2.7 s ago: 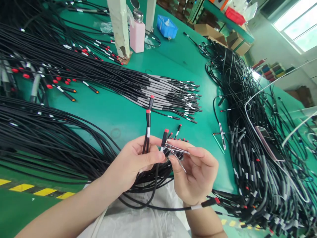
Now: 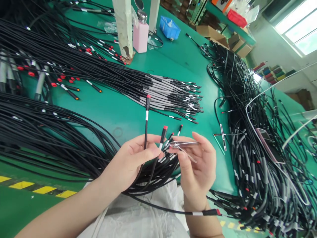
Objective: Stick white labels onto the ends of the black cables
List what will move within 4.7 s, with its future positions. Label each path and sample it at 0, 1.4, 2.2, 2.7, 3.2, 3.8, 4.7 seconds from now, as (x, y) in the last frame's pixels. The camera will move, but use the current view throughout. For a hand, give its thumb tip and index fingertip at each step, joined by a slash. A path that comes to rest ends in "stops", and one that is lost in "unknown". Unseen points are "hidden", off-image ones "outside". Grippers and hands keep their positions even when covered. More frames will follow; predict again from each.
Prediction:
bundle of black cables with red caps: (99, 152) (103, 151) (106, 153) (103, 154) (96, 157) (97, 155) (99, 155)
metal nail clipper: (183, 146) (180, 149) (183, 149) (164, 153) (182, 152) (174, 150) (176, 155)
left hand: (164, 146)/(165, 140) (167, 148)/(166, 144) (165, 143)/(169, 145) (161, 136)/(169, 142) (167, 150)/(165, 142) (168, 156)/(165, 148) (172, 158)/(165, 150)
right hand: (179, 154)/(194, 135) (176, 159)/(194, 150) (182, 157)/(192, 149) (152, 169)/(158, 180) (179, 158)/(190, 139) (170, 157)/(185, 153) (171, 164)/(187, 160)

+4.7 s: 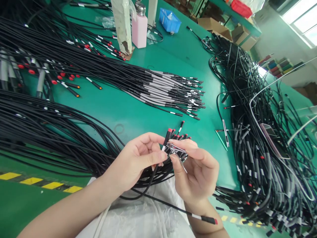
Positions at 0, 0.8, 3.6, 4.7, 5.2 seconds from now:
bundle of black cables with red caps: (99, 149) (103, 151) hidden (83, 59) (83, 59)
metal nail clipper: (177, 150) (200, 138) hidden (208, 133) (208, 133)
large bundle of grey-sleeved black cables: (148, 86) (148, 86) (148, 86) (149, 87) (153, 95)
right hand: (172, 159)/(188, 155) (195, 137)/(204, 129) (7, 195)/outside (161, 110)/(165, 101) (170, 114)/(170, 111)

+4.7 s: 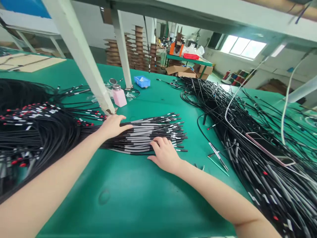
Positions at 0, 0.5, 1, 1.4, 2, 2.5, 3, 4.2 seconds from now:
metal nail clipper: (200, 168) (200, 168) (200, 168) (200, 168) (200, 168) (204, 172) (222, 176) (222, 176)
silver utility knife: (218, 156) (218, 156) (218, 156) (218, 156) (218, 156) (218, 156) (218, 152) (161, 178)
large bundle of grey-sleeved black cables: (135, 137) (139, 143) (138, 151) (133, 151) stops
small bunch of orange-tipped black cables: hidden hidden hidden (149, 178) (149, 198) (134, 194) (107, 186) (136, 189)
right hand: (149, 156)/(151, 145) (159, 156)/(158, 153) (170, 174)/(164, 167) (185, 174)/(180, 169) (216, 171)/(213, 169) (201, 171)/(201, 169) (219, 152)/(221, 155) (153, 197)/(153, 193)

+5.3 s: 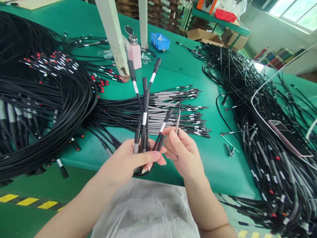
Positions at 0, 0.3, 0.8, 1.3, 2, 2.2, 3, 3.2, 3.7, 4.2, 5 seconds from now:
silver utility knife: (177, 126) (175, 123) (175, 130) (174, 131) (176, 130) (182, 129) (185, 142) (179, 145) (176, 149) (201, 140) (219, 144)
small bunch of orange-tipped black cables: (144, 139) (138, 137) (142, 139) (142, 140) (144, 139) (149, 140) (127, 141) (128, 142) (132, 145) (160, 162) (173, 153)
left hand: (164, 153)/(163, 153) (158, 148)/(162, 149) (163, 150)/(159, 154) (163, 153)/(157, 154) (163, 151)/(156, 153) (168, 153)/(160, 157) (149, 140)/(151, 147) (142, 135)/(149, 142) (152, 139)/(152, 141) (173, 171)/(166, 180) (185, 157)/(182, 171)
right hand: (172, 131)/(162, 133) (174, 130)/(164, 133) (161, 146)/(161, 136) (165, 144)/(160, 138) (173, 135)/(160, 133) (178, 132)/(166, 132) (168, 153)/(169, 158) (162, 160)/(167, 164) (157, 169)/(164, 170) (190, 153)/(179, 129) (195, 147)/(184, 146)

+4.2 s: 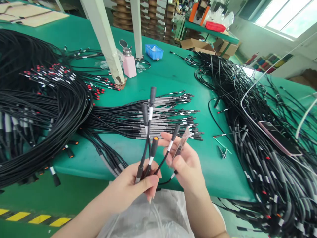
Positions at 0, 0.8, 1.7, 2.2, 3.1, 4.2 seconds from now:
silver utility knife: (182, 143) (200, 146) (185, 143) (182, 147) (212, 137) (188, 153)
small bunch of orange-tipped black cables: (148, 165) (161, 157) (144, 142) (154, 149) (175, 161) (161, 149)
left hand: (161, 174)/(156, 183) (173, 160)/(171, 174) (155, 136)/(159, 148) (170, 153)/(163, 160) (177, 164)/(179, 179) (169, 145)/(170, 153)
right hand: (172, 155)/(166, 133) (180, 150)/(171, 149) (168, 158)/(171, 160) (165, 162)/(168, 166) (191, 140)/(187, 139) (172, 168)/(174, 169)

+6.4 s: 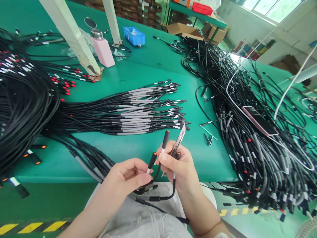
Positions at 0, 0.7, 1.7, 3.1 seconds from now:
silver utility knife: (179, 140) (167, 153) (169, 135) (151, 135)
small bunch of orange-tipped black cables: (151, 169) (141, 167) (129, 163) (131, 162)
left hand: (152, 174)/(146, 177) (154, 156)/(153, 164) (141, 154)/(143, 160) (142, 153)/(139, 161)
right hand: (158, 156)/(166, 156) (146, 173)/(154, 172) (149, 136)/(149, 143) (149, 133)/(152, 147)

